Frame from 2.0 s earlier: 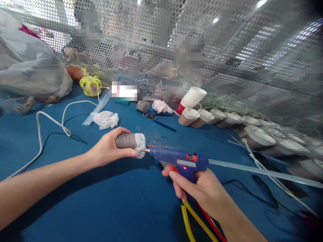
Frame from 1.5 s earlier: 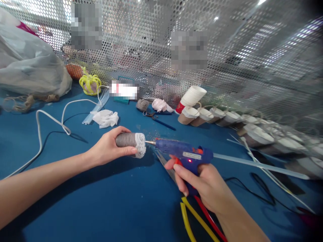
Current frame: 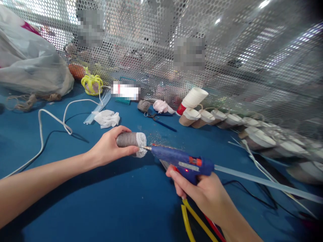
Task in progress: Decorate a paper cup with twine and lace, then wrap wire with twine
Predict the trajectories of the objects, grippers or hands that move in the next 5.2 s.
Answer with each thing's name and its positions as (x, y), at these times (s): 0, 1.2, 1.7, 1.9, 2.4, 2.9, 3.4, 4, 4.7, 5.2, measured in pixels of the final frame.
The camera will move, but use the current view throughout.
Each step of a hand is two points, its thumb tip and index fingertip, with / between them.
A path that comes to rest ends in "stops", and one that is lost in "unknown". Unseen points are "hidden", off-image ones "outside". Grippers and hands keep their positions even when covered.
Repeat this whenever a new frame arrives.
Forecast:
blue hot glue gun: (185, 164) (181, 165) (181, 165) (183, 164) (186, 163) (180, 165) (185, 164) (191, 160) (187, 161) (189, 162)
right hand: (168, 168)/(170, 178) (166, 171)/(168, 180) (166, 171)/(174, 186) (168, 170)/(178, 188) (171, 169)/(176, 182) (166, 171)/(168, 181) (170, 170)/(179, 187) (175, 167)/(171, 172) (173, 170)/(179, 186) (173, 171)/(179, 186)

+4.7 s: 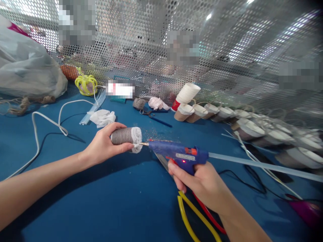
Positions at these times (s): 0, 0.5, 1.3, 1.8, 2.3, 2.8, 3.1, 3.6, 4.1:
paper cup with twine and lace: (127, 138) (126, 138) (128, 142) (130, 145) (129, 146) (128, 149) stops
blue hot glue gun: (180, 154) (182, 154) (176, 150) (172, 150) (175, 150) (186, 143) (188, 148) (184, 156) (181, 157)
left hand: (132, 144)/(126, 130) (132, 145)/(127, 130) (131, 135)/(128, 135) (130, 135)/(130, 137) (131, 135)/(130, 138) (128, 129)/(132, 142) (120, 126)/(137, 151) (125, 133)/(135, 152) (126, 133)/(135, 157)
right hand: (168, 163)/(174, 177) (168, 164)/(174, 177) (167, 159)/(168, 171) (163, 159)/(166, 172) (165, 159)/(167, 171) (173, 149)/(169, 154) (171, 155)/(169, 160) (170, 165)/(172, 162) (170, 163)/(170, 163)

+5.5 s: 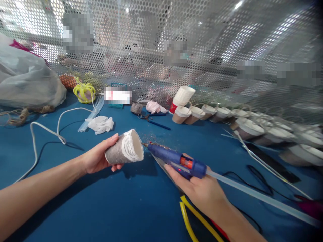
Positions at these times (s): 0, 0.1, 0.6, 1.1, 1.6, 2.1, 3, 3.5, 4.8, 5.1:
paper cup with twine and lace: (125, 148) (125, 150) (126, 153) (123, 145) (126, 148) (126, 155) stops
blue hot glue gun: (177, 161) (177, 161) (177, 161) (176, 161) (186, 153) (175, 151) (174, 157) (182, 155) (178, 162) (178, 159)
left hand: (119, 136)/(128, 153) (120, 136)/(129, 153) (122, 139)/(131, 156) (120, 133)/(125, 149) (119, 136)/(131, 149) (114, 135)/(137, 158) (119, 137)/(133, 157) (119, 138)/(134, 158) (120, 135)/(132, 154) (121, 136)/(131, 155)
right hand: (169, 164)/(164, 167) (169, 164)/(165, 166) (168, 166)/(166, 168) (169, 166)/(165, 168) (171, 160)/(167, 166) (169, 158)/(164, 168) (161, 164)/(169, 181) (168, 161)/(169, 168) (165, 167)/(176, 184) (164, 167)/(174, 183)

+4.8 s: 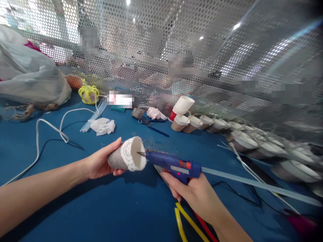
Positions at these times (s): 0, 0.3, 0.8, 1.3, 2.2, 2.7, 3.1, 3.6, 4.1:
paper cup with twine and lace: (128, 155) (127, 157) (130, 148) (129, 149) (129, 141) (130, 147) (129, 147) (129, 147) (128, 143)
blue hot glue gun: (175, 167) (175, 165) (177, 156) (176, 164) (188, 160) (181, 166) (177, 166) stops
left hand: (122, 137)/(132, 156) (123, 139)/(131, 158) (119, 139)/(133, 142) (122, 139)/(133, 141) (128, 141)/(130, 134) (130, 158)/(128, 136) (131, 158)/(128, 136) (131, 159)/(128, 135) (130, 156)/(127, 133)
right hand: (162, 171)/(172, 188) (162, 171)/(171, 187) (168, 159)/(163, 170) (163, 166)/(161, 173) (173, 165)/(171, 170) (167, 172)/(172, 181) (168, 172)/(165, 176) (168, 172)/(165, 175) (168, 174)/(168, 180)

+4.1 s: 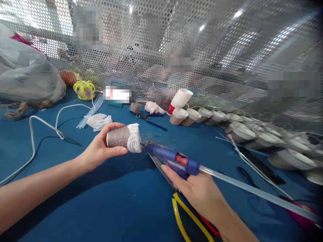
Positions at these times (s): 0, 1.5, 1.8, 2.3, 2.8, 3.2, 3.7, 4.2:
blue hot glue gun: (173, 160) (176, 151) (173, 157) (175, 157) (186, 149) (176, 155) (180, 155) (188, 158)
left hand: (127, 150)/(123, 127) (118, 140)/(128, 134) (121, 143)/(125, 132) (122, 146)/(127, 133) (123, 148)/(123, 130) (124, 150)/(122, 132) (126, 153)/(122, 131) (127, 157)/(127, 131)
right hand: (165, 166)/(165, 172) (167, 152)/(159, 162) (161, 159)/(158, 164) (163, 161)/(166, 173) (173, 154)/(166, 161) (163, 160)/(161, 166) (167, 162)/(170, 175) (172, 162)/(179, 177)

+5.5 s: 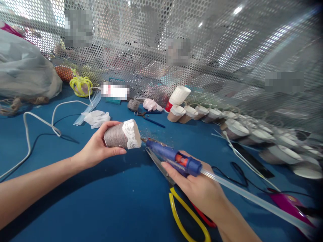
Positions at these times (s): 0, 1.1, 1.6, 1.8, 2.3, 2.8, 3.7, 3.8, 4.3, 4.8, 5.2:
paper cup with twine and lace: (123, 135) (126, 137) (125, 134) (124, 135) (124, 142) (124, 143) (123, 139) (122, 138) (122, 137) (124, 141) (124, 142)
blue hot glue gun: (174, 159) (180, 151) (187, 150) (194, 148) (179, 158) (173, 156) (173, 158) (173, 158) (174, 159) (178, 146) (176, 150)
left hand: (126, 150)/(122, 126) (125, 152)/(124, 128) (125, 150)/(122, 127) (125, 145)/(124, 131) (130, 160)/(123, 134) (130, 161)/(124, 133) (126, 155)/(121, 129) (126, 153)/(121, 129) (126, 151)/(120, 127) (131, 162)/(128, 135) (131, 162)/(127, 133)
right hand: (165, 159)/(165, 163) (168, 155)/(166, 165) (172, 153)/(173, 163) (178, 152)/(173, 155) (165, 164)/(169, 174) (164, 160)/(161, 164) (159, 162)/(161, 158) (161, 164)/(163, 158) (161, 165)/(164, 165) (169, 149)/(162, 153) (162, 154)/(157, 158)

